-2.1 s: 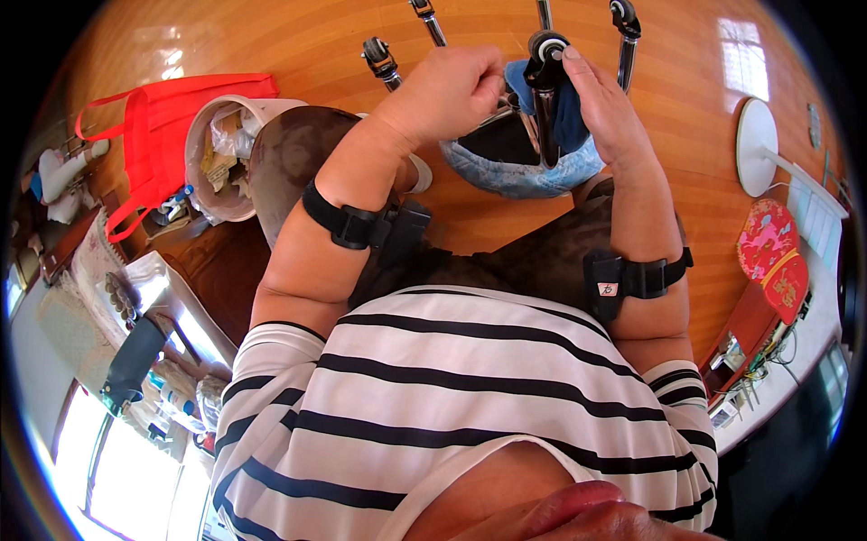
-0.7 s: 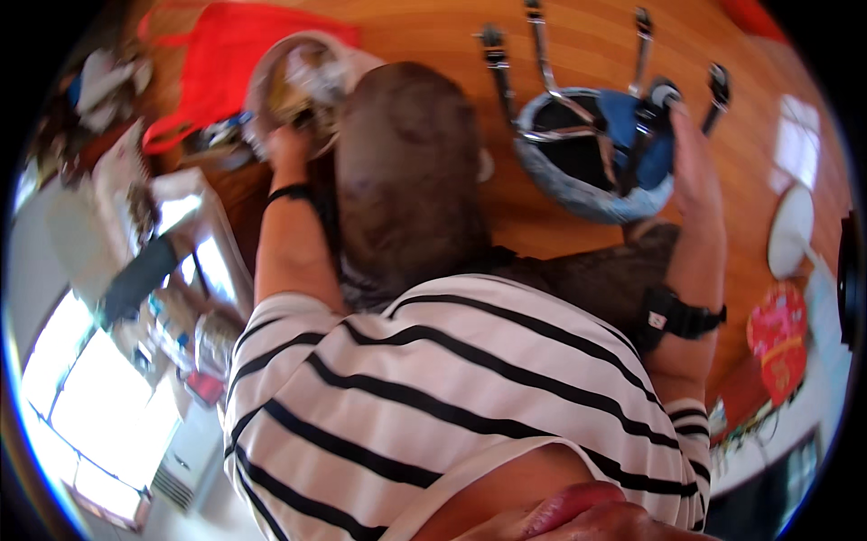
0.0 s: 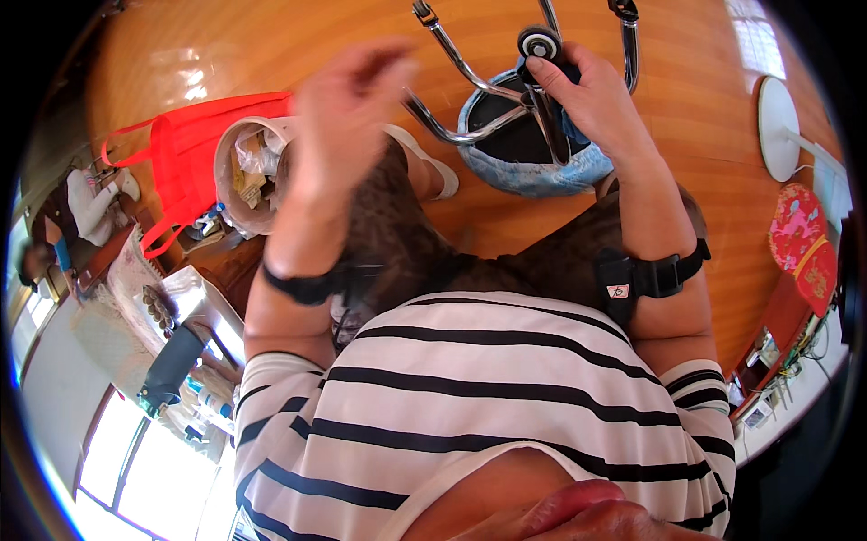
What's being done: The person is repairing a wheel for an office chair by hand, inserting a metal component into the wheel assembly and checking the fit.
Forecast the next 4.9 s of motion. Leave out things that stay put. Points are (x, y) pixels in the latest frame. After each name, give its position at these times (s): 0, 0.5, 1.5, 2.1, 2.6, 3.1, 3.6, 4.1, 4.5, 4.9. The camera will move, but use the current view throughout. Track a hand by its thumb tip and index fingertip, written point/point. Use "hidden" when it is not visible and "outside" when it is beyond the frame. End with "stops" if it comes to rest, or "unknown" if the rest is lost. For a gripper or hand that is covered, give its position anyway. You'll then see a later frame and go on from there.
blue cloth: (570, 119) (570, 116) (569, 122) (570, 120) (571, 120) (570, 119) (570, 118) (569, 121) (570, 119) (536, 84)
left hand: (408, 61)/(405, 46) (519, 46)/(522, 61) (519, 56)/(519, 51) (489, 40)/(489, 35) (507, 43)/(510, 46) (502, 39)/(502, 51) (508, 44)/(506, 39) (514, 48)/(509, 45) (503, 49)/(498, 51) (345, 21)/(351, 26)

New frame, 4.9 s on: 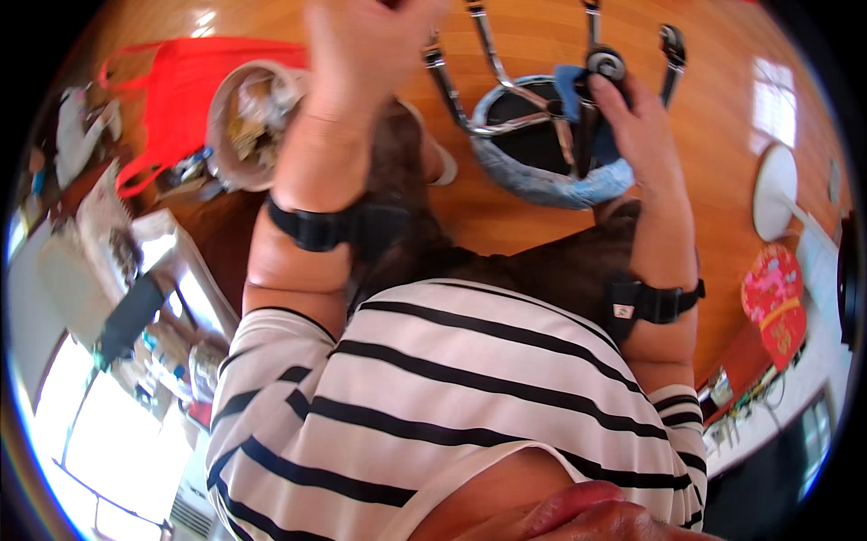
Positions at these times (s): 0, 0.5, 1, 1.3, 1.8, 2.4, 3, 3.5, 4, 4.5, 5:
black caster wheel: (606, 65) (616, 68) (598, 67) (594, 64) (591, 57) (601, 64) (606, 69) (606, 70) (605, 70) (609, 84) (607, 83)
blue cloth: (576, 97) (590, 113) (596, 134) (600, 139) (602, 138) (605, 136) (605, 137) (606, 135) (609, 135) stops
left hand: outside (247, 167)/(244, 171) (244, 155)/(230, 156) (448, 55)/(453, 31) (571, 86)/(579, 52) (583, 92)/(589, 51) (590, 77)/(594, 53) (590, 61)/(598, 54) (596, 67)/(598, 57) (597, 65)/(606, 60) (601, 63)/(594, 61)
right hand: (595, 79)/(599, 78) (608, 79)/(602, 76) (593, 86)/(591, 79) (586, 85)/(592, 79) (600, 76)/(602, 80) (616, 70)/(612, 73) (617, 79)/(615, 80) (618, 83)/(612, 79) (620, 76)/(612, 83) (628, 71)/(611, 86) (623, 67)/(611, 79)

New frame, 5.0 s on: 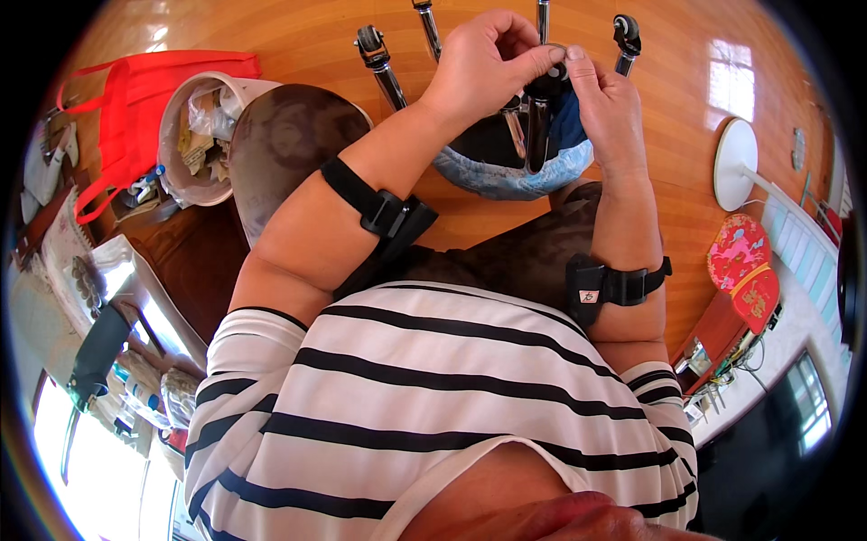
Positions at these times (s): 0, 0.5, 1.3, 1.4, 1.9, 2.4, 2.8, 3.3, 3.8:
left hand: (551, 48)/(543, 46) (536, 57)/(536, 48) (537, 66)/(541, 61) (540, 64)/(540, 59) (532, 69)/(529, 63) (525, 69)/(523, 64) (524, 66)/(520, 65) (518, 57)/(523, 61) (548, 68)/(538, 78)

